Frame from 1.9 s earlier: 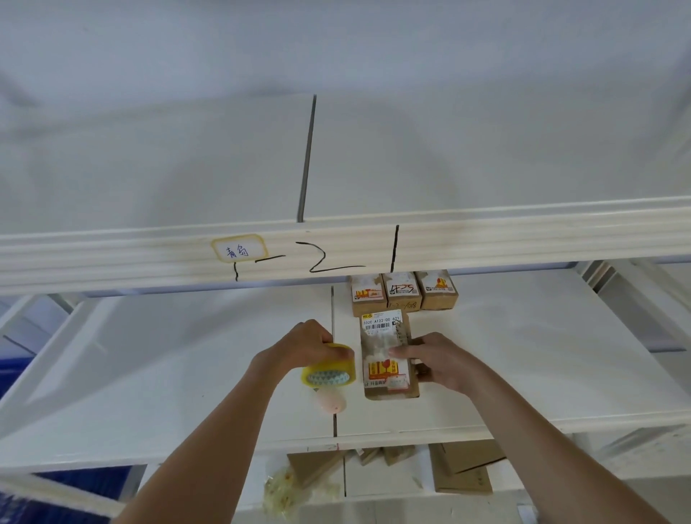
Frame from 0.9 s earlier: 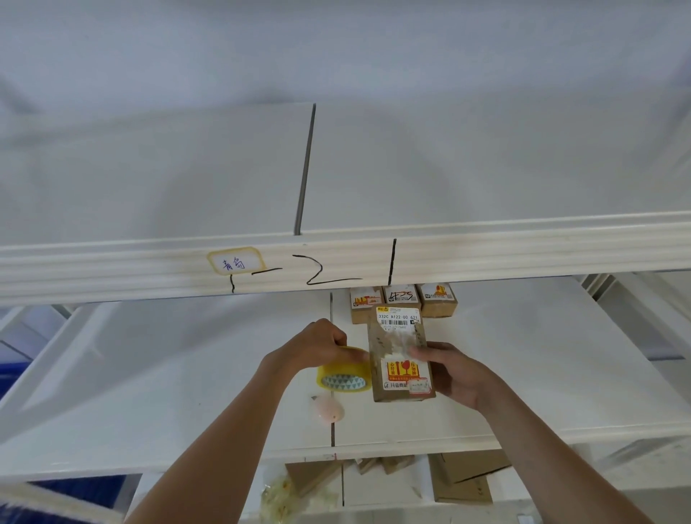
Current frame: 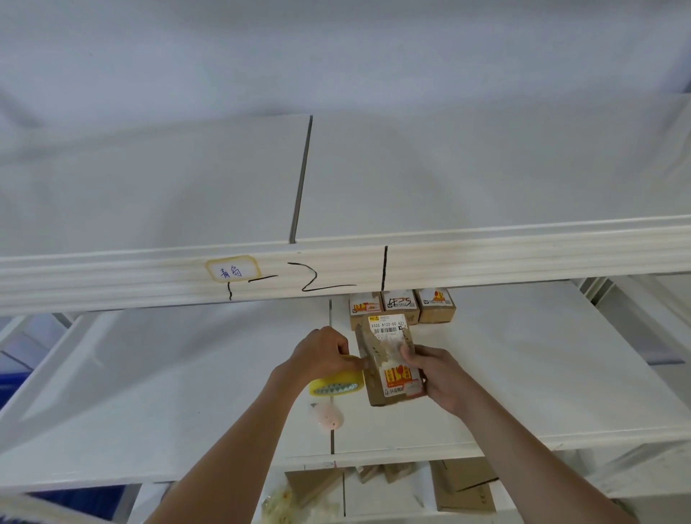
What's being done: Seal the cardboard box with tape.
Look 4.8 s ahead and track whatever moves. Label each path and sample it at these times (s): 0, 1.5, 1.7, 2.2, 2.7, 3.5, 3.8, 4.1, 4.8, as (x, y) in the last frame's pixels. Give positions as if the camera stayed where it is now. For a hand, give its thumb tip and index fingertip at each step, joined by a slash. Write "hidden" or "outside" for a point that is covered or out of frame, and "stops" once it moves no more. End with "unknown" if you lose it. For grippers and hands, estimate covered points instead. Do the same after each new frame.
yellow roll of clear packing tape: (337, 382) (331, 374) (331, 372) (346, 371) (347, 368) (348, 375) stops
brown cardboard box with printed label: (390, 360) (393, 355) (395, 351) (400, 351) (397, 353) (394, 358) (395, 356) (394, 361) (403, 366)
left hand: (368, 361)/(345, 364) (356, 364)/(331, 365) (358, 358)/(331, 360) (367, 350)/(341, 360) (379, 350)/(356, 355) (375, 351)/(354, 363) (369, 361)/(346, 364) (364, 355)/(343, 362) (360, 355)/(339, 365)
right hand: (398, 347)/(390, 350) (381, 362)/(392, 349) (387, 358)/(396, 343) (399, 354)/(392, 347) (399, 348)/(384, 345) (377, 361)/(384, 354) (379, 358)/(388, 352) (379, 363)/(386, 357) (396, 361)/(397, 358)

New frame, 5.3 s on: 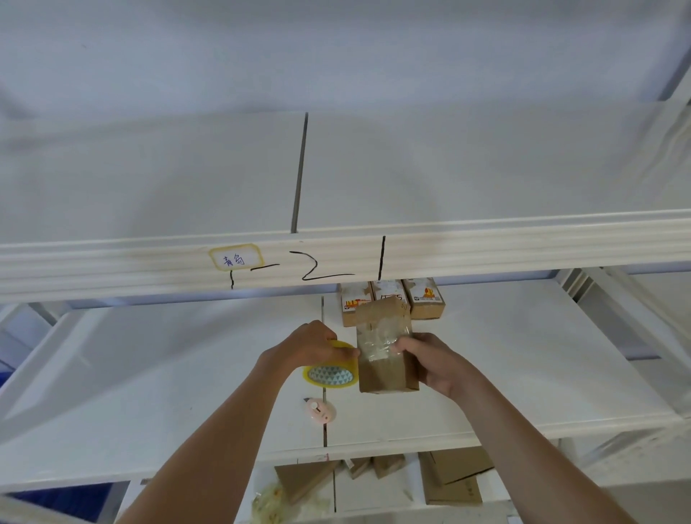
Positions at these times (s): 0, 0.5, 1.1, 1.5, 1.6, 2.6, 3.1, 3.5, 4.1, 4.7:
yellow roll of clear packing tape: (330, 368) (336, 363) (323, 367) (324, 369) (326, 370) (334, 366) (336, 372) (337, 371) (340, 357) (335, 364)
brown cardboard box with printed label: (387, 347) (386, 344) (374, 348) (372, 351) (372, 352) (378, 358) (390, 358) (397, 357) (384, 342) (380, 354)
left hand: (360, 349)/(330, 355) (366, 344)/(354, 345) (346, 352)/(335, 348) (348, 351)/(332, 349) (348, 344)/(333, 348) (353, 362)/(342, 357) (354, 353)/(336, 362) (356, 351)/(329, 359) (366, 338)/(335, 345) (367, 354)/(344, 352)
right hand: (389, 347)/(382, 343) (396, 338)/(380, 334) (371, 341)/(383, 340) (342, 359)/(375, 343) (344, 359)/(378, 343) (354, 351)/(391, 333) (376, 347)/(396, 333) (388, 347)/(404, 337) (368, 327)/(362, 331) (357, 351)/(363, 344)

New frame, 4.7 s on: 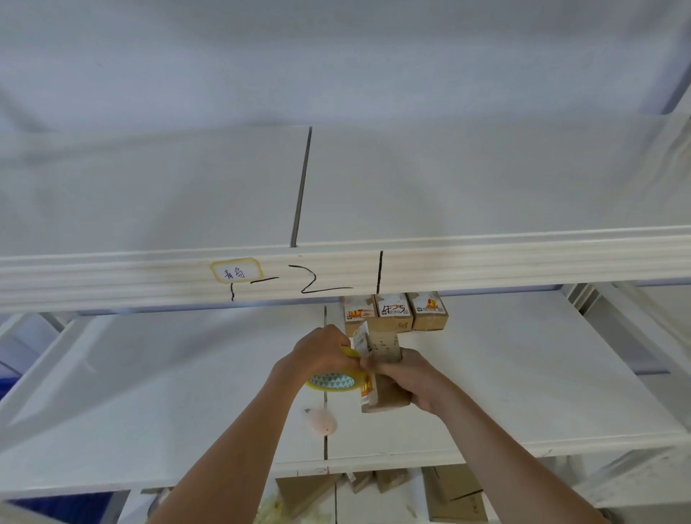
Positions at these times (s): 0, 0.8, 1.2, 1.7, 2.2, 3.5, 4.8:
brown cardboard box with printed label: (381, 366) (387, 374) (398, 360) (386, 356) (378, 358) (379, 357) (387, 355)
left hand: (368, 366)/(345, 364) (361, 364)/(332, 371) (356, 359)/(328, 370) (362, 359)/(328, 365) (355, 364)/(344, 364) (352, 361)/(325, 372) (353, 356)/(323, 365)
right hand: (358, 363)/(365, 355) (373, 369)/(377, 363) (385, 359)/(386, 355) (386, 354)/(378, 349) (384, 355)/(373, 346) (367, 358)/(380, 336) (386, 343)/(377, 337)

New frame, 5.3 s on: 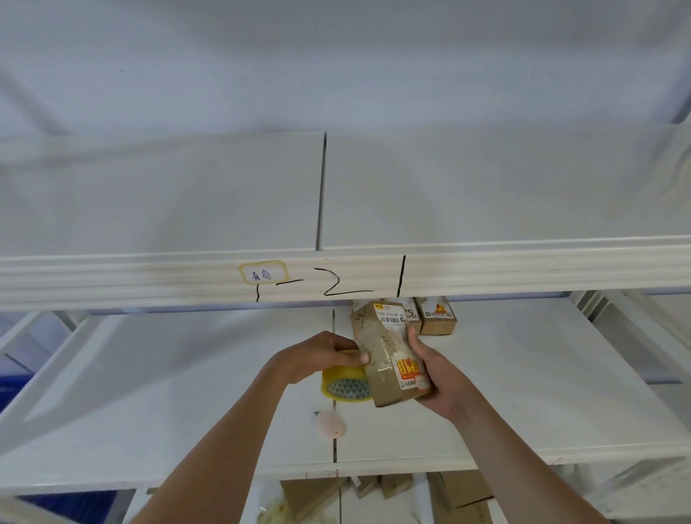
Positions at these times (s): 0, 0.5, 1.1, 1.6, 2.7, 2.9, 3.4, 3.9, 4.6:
yellow roll of clear packing tape: (348, 380) (340, 377) (338, 382) (339, 383) (335, 384) (338, 388) (330, 389) (336, 390) (345, 387)
brown cardboard box with printed label: (392, 354) (385, 359) (392, 358) (398, 358) (386, 358) (389, 361) (389, 369) (407, 367) (409, 358)
left hand: (369, 358)/(370, 359) (370, 354)/(358, 364) (356, 366)/(325, 369) (356, 367)/(322, 370) (370, 361)/(345, 364) (371, 358)/(347, 367) (357, 373)/(334, 378) (355, 370)/(327, 378) (362, 362)/(344, 377)
right hand: (405, 326)/(381, 336) (362, 355)/(379, 351) (373, 360)/(386, 348) (384, 357)/(387, 347) (365, 359)/(374, 346) (370, 370)/(375, 353) (379, 373)/(383, 363) (395, 367)/(396, 362) (403, 354)/(397, 355)

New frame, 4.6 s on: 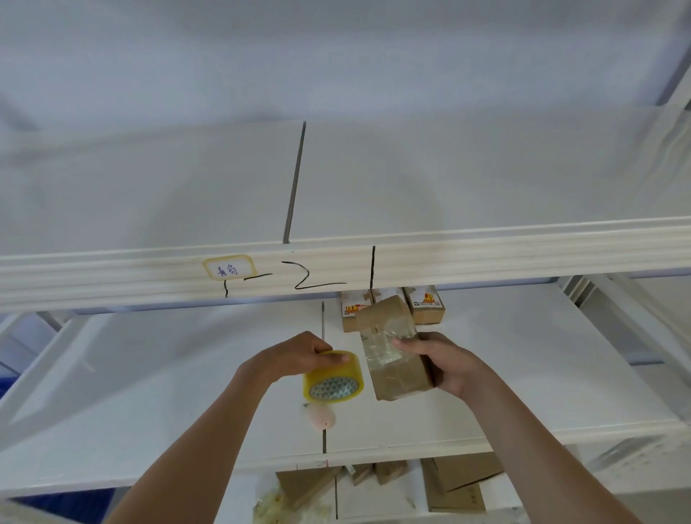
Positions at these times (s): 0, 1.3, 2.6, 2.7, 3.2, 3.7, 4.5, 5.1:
yellow roll of clear packing tape: (333, 379) (330, 383) (327, 393) (329, 390) (329, 388) (326, 387) stops
brown cardboard box with printed label: (394, 349) (386, 367) (409, 374) (410, 375) (400, 382) (393, 384) (376, 379) (376, 379)
small pink box cutter: (321, 416) (321, 416) (321, 416) (321, 416) (321, 416) (321, 416) (312, 411) (360, 428)
left hand: (348, 354)/(332, 370) (361, 362)/(339, 367) (355, 379)/(331, 382) (355, 376)/(330, 378) (350, 377)/(330, 379) (345, 370)/(327, 376) stops
right hand: (387, 345)/(383, 346) (369, 358)/(377, 356) (393, 366)/(397, 364) (395, 367)/(399, 368) (389, 376)/(405, 381) (390, 372)/(409, 370) (334, 424)/(324, 411) (359, 430)/(362, 438)

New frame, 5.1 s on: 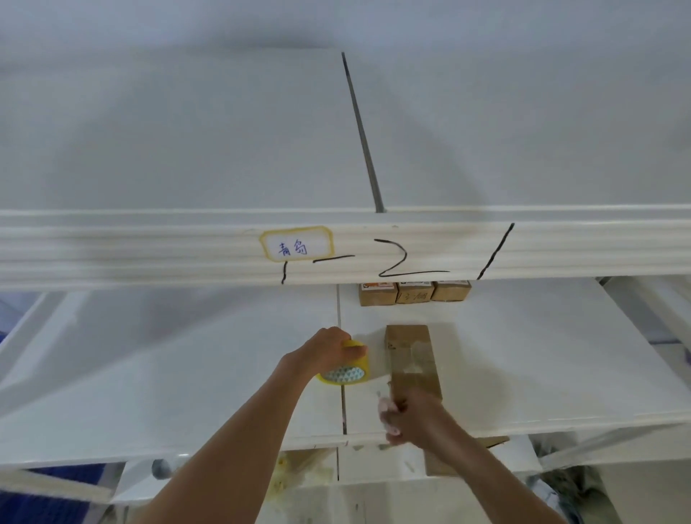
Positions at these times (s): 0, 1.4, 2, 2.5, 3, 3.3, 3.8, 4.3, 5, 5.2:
yellow roll of clear packing tape: (343, 366) (342, 364) (342, 365) (341, 365) (338, 366) (338, 367) (341, 372) (339, 374) (329, 386) (330, 390)
small pink box cutter: (388, 412) (393, 353) (392, 357) (392, 361) (399, 359) (454, 337) (461, 353) (468, 371) stops
left hand: (364, 346)/(344, 353) (362, 347)/(344, 356) (362, 347)/(347, 353) (360, 347)/(346, 354) (353, 347)/(343, 355) (353, 347)/(342, 358) (353, 351)/(339, 365) (351, 355)/(338, 369) (340, 364)/(323, 382) (341, 364)/(319, 384)
right hand: (385, 414)/(389, 423) (381, 348)/(385, 348) (378, 353)/(383, 354) (378, 361)/(385, 363) (389, 356)/(387, 357) (449, 329)/(454, 334) (456, 346)/(481, 344) (371, 359)/(373, 354) (352, 371)/(359, 367) (359, 372)/(362, 369)

